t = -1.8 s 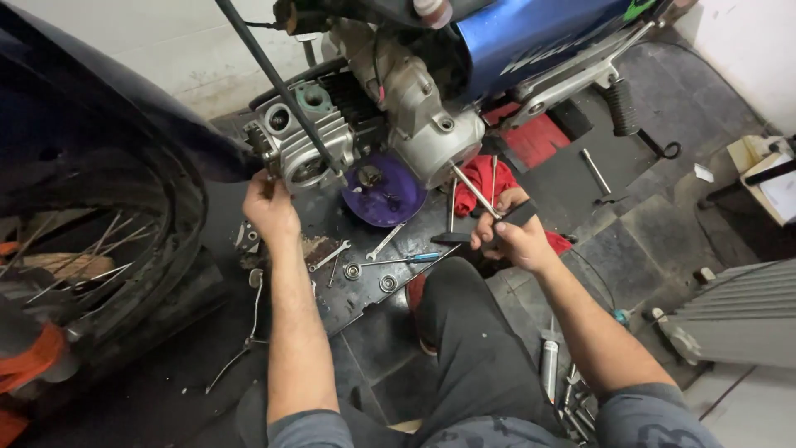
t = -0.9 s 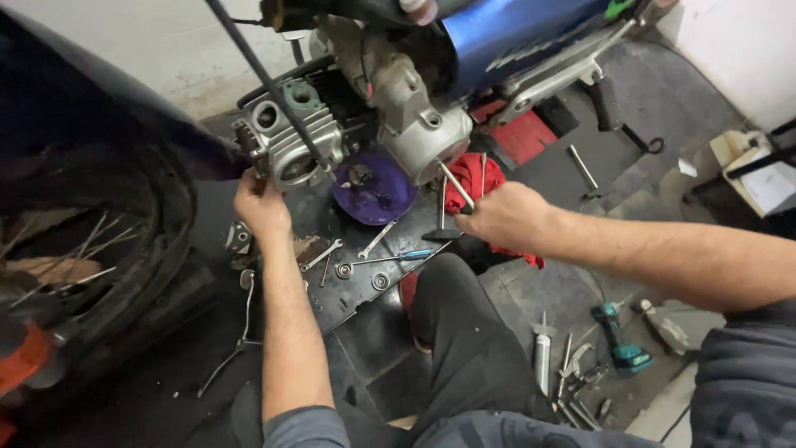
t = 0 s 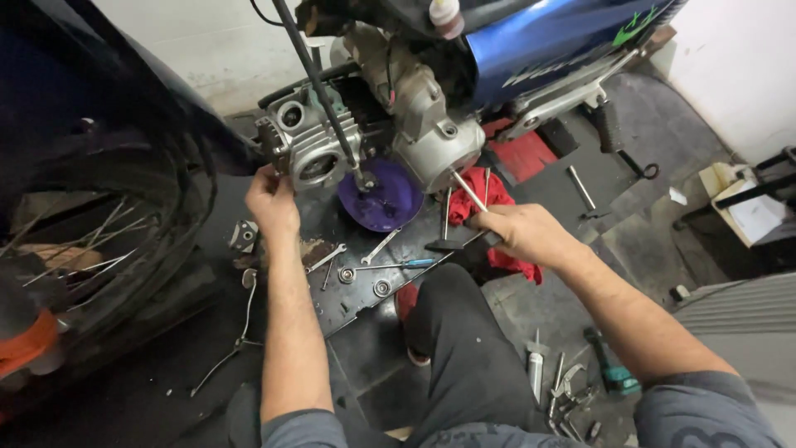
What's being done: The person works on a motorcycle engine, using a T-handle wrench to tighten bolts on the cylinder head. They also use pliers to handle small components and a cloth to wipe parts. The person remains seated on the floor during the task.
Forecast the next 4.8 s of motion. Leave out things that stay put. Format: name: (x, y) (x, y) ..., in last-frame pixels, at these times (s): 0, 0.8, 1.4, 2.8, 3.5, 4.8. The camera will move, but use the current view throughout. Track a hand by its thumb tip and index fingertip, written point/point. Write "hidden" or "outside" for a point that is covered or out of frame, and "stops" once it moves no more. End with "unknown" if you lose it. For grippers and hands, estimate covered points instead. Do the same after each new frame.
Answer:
right hand: (497, 243)/(476, 224) (500, 220)/(500, 209) (490, 219)/(490, 213) (477, 236)/(472, 223) (476, 233)/(478, 226) (498, 228)/(487, 210)

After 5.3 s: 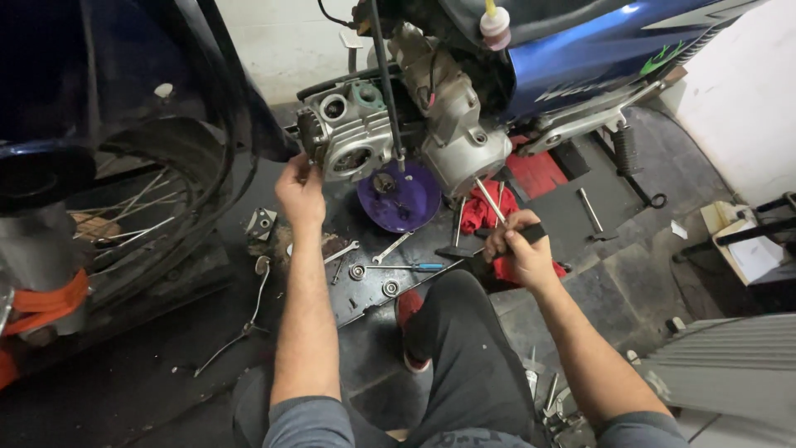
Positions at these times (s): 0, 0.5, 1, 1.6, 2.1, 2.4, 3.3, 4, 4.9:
right hand: (507, 232)/(510, 228) (505, 231)/(508, 229) (503, 232)/(505, 229) (503, 240)/(502, 232) (504, 255)/(491, 236) (515, 248)/(512, 213) (525, 228)/(521, 217) stops

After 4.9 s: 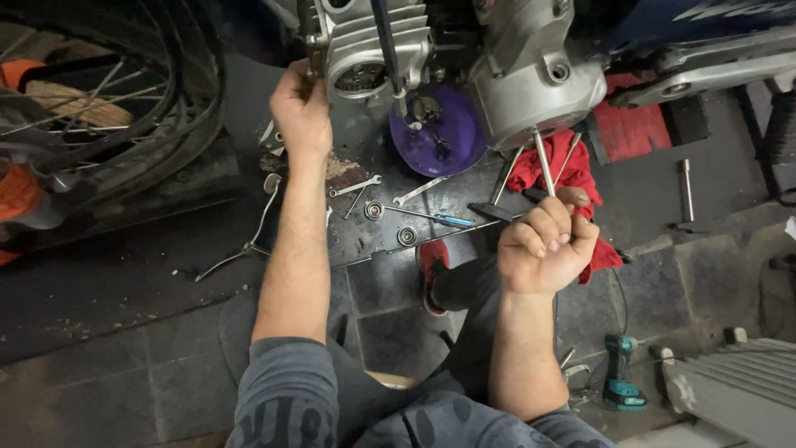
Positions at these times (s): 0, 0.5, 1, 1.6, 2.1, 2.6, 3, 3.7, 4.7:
right hand: (586, 216)/(586, 206) (584, 219)/(584, 206) (584, 217)/(583, 206) (581, 217)/(579, 208) (580, 215)/(577, 206) (579, 216)/(576, 207) (580, 215)/(575, 207) (568, 219)/(565, 210) (555, 218)/(550, 207)

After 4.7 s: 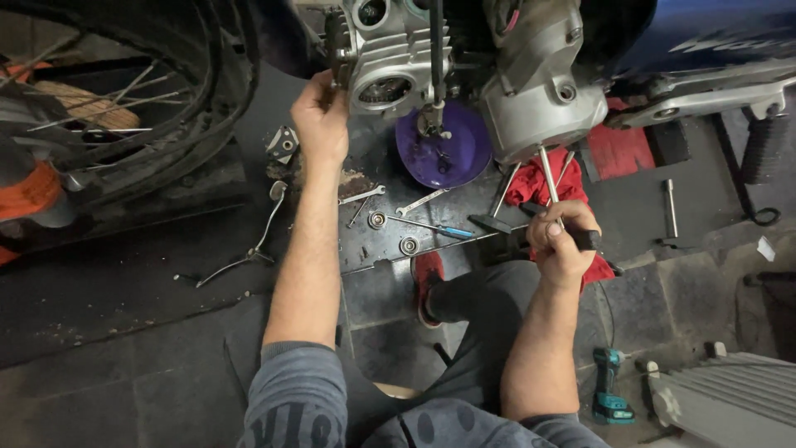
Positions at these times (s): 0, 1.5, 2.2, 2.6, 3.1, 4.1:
left hand: (344, 88)/(344, 74) (325, 185)/(328, 181) (324, 128)/(320, 122) (357, 84)/(372, 80) (347, 86)/(369, 77) (360, 89)/(375, 86)
right hand: (555, 227)/(550, 217) (387, 282)/(386, 280) (378, 285)/(379, 284) (382, 287)/(384, 285) (372, 287)/(372, 284) (379, 285)/(378, 277)

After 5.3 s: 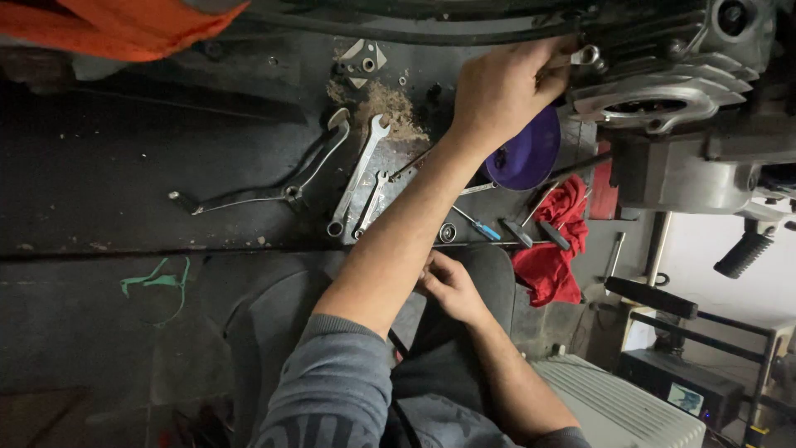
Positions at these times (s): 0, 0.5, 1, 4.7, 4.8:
small silver socket wrench: (582, 57) (582, 59) (573, 56) hidden (474, 311)
left hand: (564, 68)/(570, 39) (564, 67)/(571, 34) (564, 69)/(571, 31) (473, 304)/(462, 292) (469, 305)/(458, 293)
right hand: (419, 272)/(414, 270) (418, 272)/(413, 269) (417, 273)/(413, 270) (436, 416)/(428, 428) (435, 415)/(427, 425)

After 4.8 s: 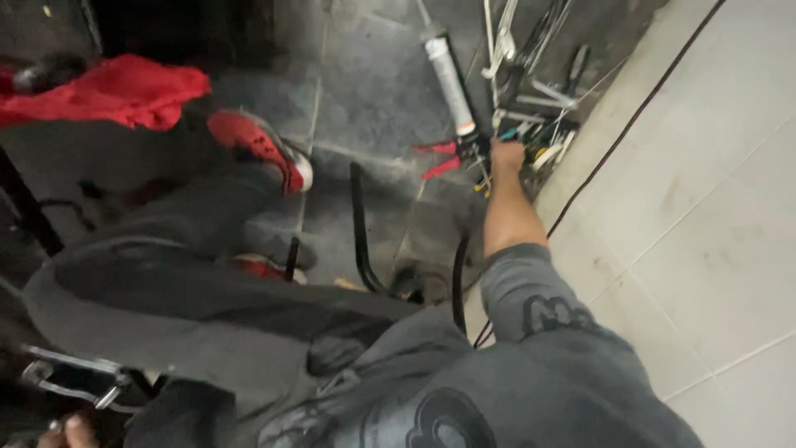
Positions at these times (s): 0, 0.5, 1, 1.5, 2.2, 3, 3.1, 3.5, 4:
teal-handled pliers: (510, 134) (506, 176) (23, 419) outside outside outside outside outside outside
small silver socket wrench: (53, 426) (83, 400) outside outside outside outside stops
left hand: (71, 393)/(69, 390) (86, 390)/(82, 386) outside/(55, 441) outside outside outside stops
right hand: (491, 133)/(502, 144) (487, 182)/(494, 179) (95, 419)/(74, 392) outside outside outside outside outside outside

